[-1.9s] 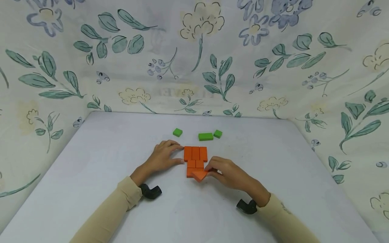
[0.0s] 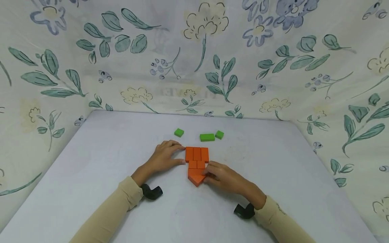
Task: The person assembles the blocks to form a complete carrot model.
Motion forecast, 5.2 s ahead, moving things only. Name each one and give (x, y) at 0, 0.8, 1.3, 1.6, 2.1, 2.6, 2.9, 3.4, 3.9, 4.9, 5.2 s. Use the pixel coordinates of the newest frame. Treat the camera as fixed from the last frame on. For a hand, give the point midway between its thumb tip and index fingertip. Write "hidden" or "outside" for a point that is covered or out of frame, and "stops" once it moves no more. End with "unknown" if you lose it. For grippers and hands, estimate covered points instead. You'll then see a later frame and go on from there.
green rectangular block: (207, 137) (207, 137) (207, 138) (207, 137) (202, 133) (198, 141) stops
right hand: (200, 179) (209, 135) (206, 138) (206, 138) (202, 135) (197, 142) (196, 144) (195, 145) (197, 143) (218, 135) (217, 136)

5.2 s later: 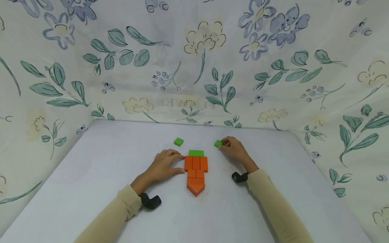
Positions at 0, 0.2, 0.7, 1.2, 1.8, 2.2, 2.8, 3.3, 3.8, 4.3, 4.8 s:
small green square block: (218, 144) (218, 144) (216, 142) (209, 143) (205, 145) (205, 147) stops
right hand: (217, 145) (216, 145) (214, 143) (207, 144) (202, 146) (202, 148) (202, 150) (203, 149) (204, 164) stops

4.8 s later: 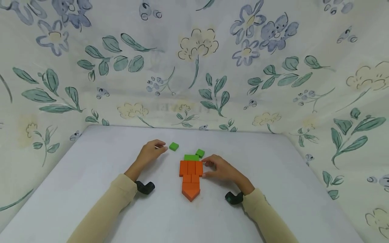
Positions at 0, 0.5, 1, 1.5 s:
small green square block: (174, 146) (174, 146) (177, 144) (181, 151)
left hand: (162, 147) (168, 148) (171, 147) (176, 153)

